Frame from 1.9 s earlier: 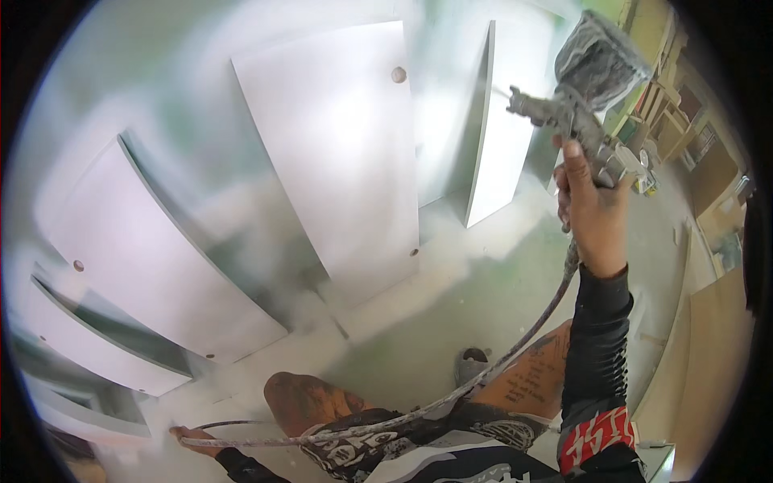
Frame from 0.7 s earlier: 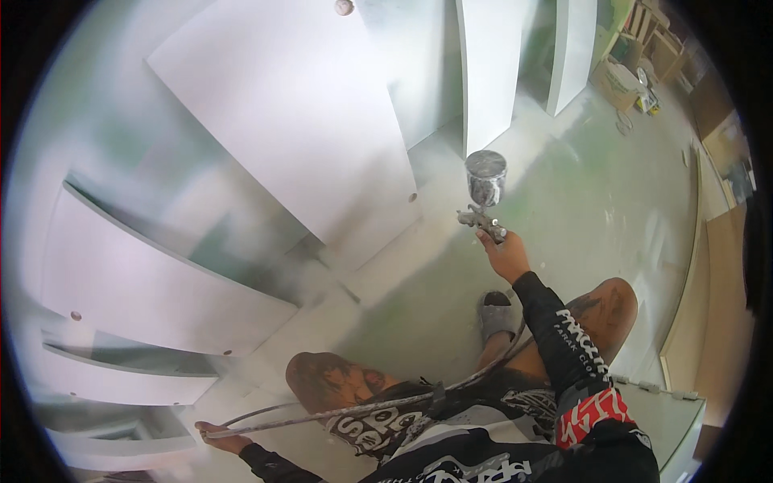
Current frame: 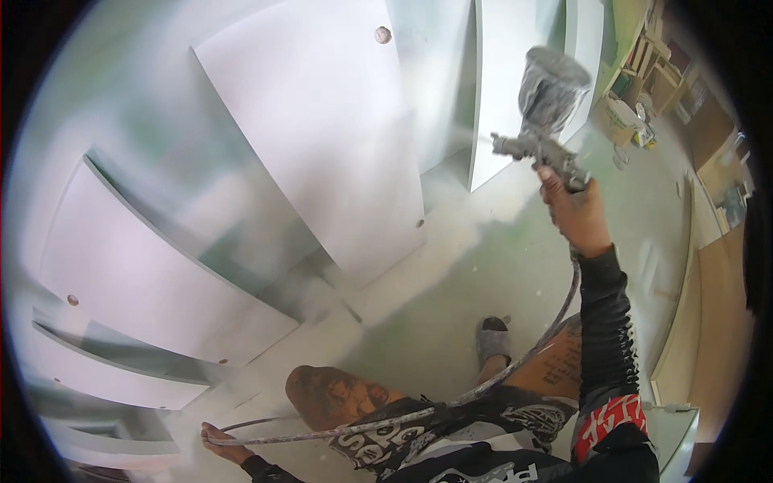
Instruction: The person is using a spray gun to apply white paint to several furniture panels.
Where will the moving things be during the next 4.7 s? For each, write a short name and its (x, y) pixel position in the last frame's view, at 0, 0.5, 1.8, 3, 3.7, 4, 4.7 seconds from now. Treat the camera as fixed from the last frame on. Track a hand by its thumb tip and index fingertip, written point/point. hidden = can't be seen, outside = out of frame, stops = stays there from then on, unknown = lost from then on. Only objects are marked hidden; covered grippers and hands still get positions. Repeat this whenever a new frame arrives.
paint spray gun with metal cup: (540, 135) (607, 56) (480, 202) (476, 219) (463, 230) (484, 140) (488, 159)
paint-spattered air hose: (417, 415) (400, 399) (366, 427) (360, 448) (351, 437) (368, 442) (357, 439)
left hand: (203, 424)/(205, 429) (199, 435)/(201, 433) (198, 436)/(202, 434) (184, 461)/(191, 459) (186, 452)/(191, 452) (190, 449)/(196, 448) (180, 457)/(189, 455)
right hand: (541, 172)/(545, 189) (606, 98)/(579, 97) (477, 239)/(481, 238) (469, 256)/(468, 257) (454, 261)/(462, 260) (473, 187)/(474, 194) (469, 208)/(469, 213)

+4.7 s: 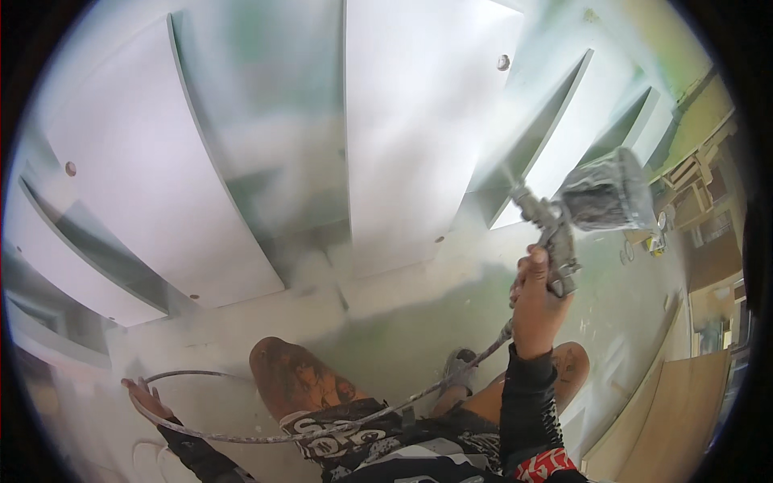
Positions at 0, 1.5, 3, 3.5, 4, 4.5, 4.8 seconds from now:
paint spray gun with metal cup: (564, 215) (604, 150) (455, 276) (570, 156) (615, 150) (476, 251) (448, 280)
paint-spattered air hose: (338, 429) (352, 415) (308, 428) (342, 415) (336, 399) (320, 451) (305, 434)
left hand: (122, 383)/(129, 383) (135, 386)/(139, 386) (133, 399)/(139, 403) (136, 398)/(142, 399) (129, 406)/(136, 407) (121, 410)/(130, 409) (125, 410)/(136, 412)
right hand: (534, 249)/(527, 252) (577, 190)/(562, 200) (443, 300)/(449, 301) (544, 199)/(534, 206) (577, 192)/(560, 194) (465, 284)/(466, 281) (439, 303)/(445, 302)

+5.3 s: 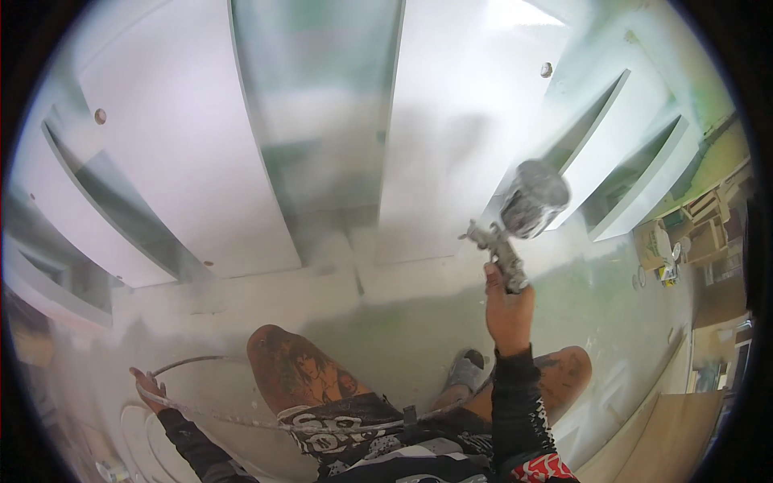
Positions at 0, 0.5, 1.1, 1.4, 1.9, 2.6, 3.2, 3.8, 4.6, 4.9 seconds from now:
paint spray gun with metal cup: (507, 234) (656, 125) (514, 235) (471, 265) (475, 252) (681, 126) (488, 250) (456, 274) (633, 136) (506, 209)
paint-spattered air hose: (320, 430) (354, 386) (318, 436) (300, 427) (306, 423) (348, 373) (308, 435) (289, 413) (341, 386) (321, 435)
right hand: (487, 267)/(487, 269) (632, 163)/(610, 173) (492, 271)/(490, 271) (456, 290)/(459, 294) (460, 283)/(463, 282) (650, 161)/(620, 160) (469, 284)/(472, 280) (443, 301)/(449, 301) (595, 195)/(578, 184) (481, 255)/(485, 245)

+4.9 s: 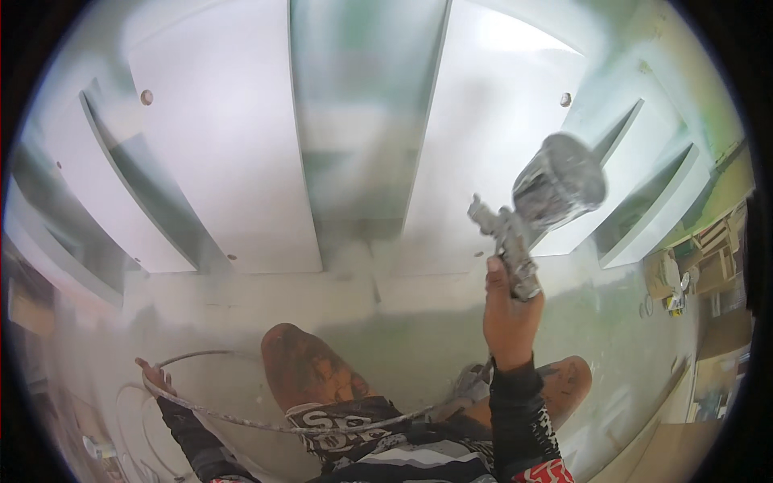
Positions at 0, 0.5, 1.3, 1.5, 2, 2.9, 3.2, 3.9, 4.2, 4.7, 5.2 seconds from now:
paint spray gun with metal cup: (521, 222) (446, 290) (570, 157) (654, 124) (486, 237) (493, 211) (597, 104) (319, 202) (209, 280) (224, 297) (230, 338)
paint-spattered air hose: (326, 431) (301, 415) (343, 403) (350, 377) (316, 420) (316, 421) (344, 393) (198, 349) (161, 365) (259, 453) (237, 479)
left hand: (132, 362)/(149, 365) (135, 357)/(151, 368) (143, 358)/(160, 367) (143, 359)/(159, 370) (140, 363)/(157, 367) (148, 353)/(157, 358) (152, 349)/(158, 355) (140, 367)/(146, 364) (139, 437)/(133, 431) (77, 451)/(75, 450) (89, 431)/(82, 434)
right hand: (497, 262)/(500, 255) (435, 315)/(443, 316) (538, 213)/(543, 198) (595, 172)/(586, 169) (465, 275)/(472, 277) (473, 255)/(478, 254) (562, 153)/(555, 163) (307, 275)/(299, 269) (229, 325)/(222, 310) (249, 327)/(229, 307) (255, 366)/(237, 346)

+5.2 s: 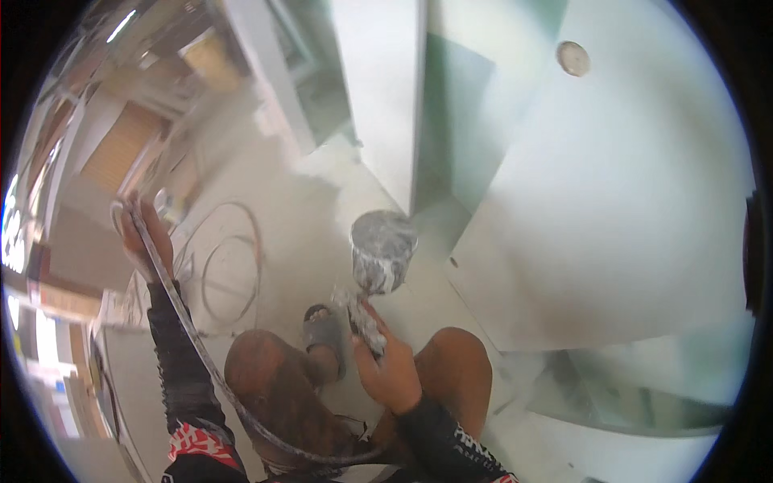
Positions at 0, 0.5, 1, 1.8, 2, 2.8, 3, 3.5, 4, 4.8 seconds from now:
paint spray gun with metal cup: (372, 293) (601, 374) hidden hidden (661, 476) (536, 452) (528, 444) (538, 462) outside outside
paint-spattered air hose: (230, 396) (319, 417) (460, 420) (323, 254) (309, 247) (288, 264) (285, 270) (280, 262) (304, 235) (326, 209)
left hand: (143, 206)/(134, 199) (276, 150)/(263, 149) unknown
right hand: (362, 342)/(368, 305) (531, 417)/(564, 390) outside (685, 449)/(653, 479) (641, 443)/(623, 460) (528, 427)/(516, 436) (521, 424)/(510, 434) (524, 433)/(521, 442) (613, 456)/(614, 468) (630, 456)/(616, 469)

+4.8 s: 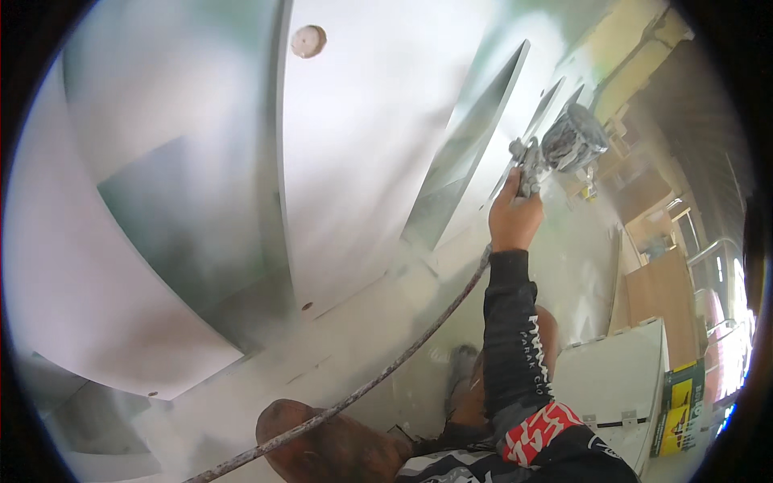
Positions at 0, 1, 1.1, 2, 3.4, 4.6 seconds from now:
paint spray gun with metal cup: (545, 157) (530, 167) (566, 125) (622, 46) (656, 17) (570, 115)
paint-spattered air hose: (362, 391) (544, 378) (582, 332) (647, 270) (645, 281) (606, 285)
left hand: outside outside outside (491, 438)/(474, 444) (490, 448)/(466, 472) (504, 473)/outside
right hand: (515, 171)/(516, 179) (531, 191)/(520, 202) (572, 153)/(559, 160) (636, 71)/(626, 75) (665, 53)/(643, 37) (579, 131)/(560, 137)

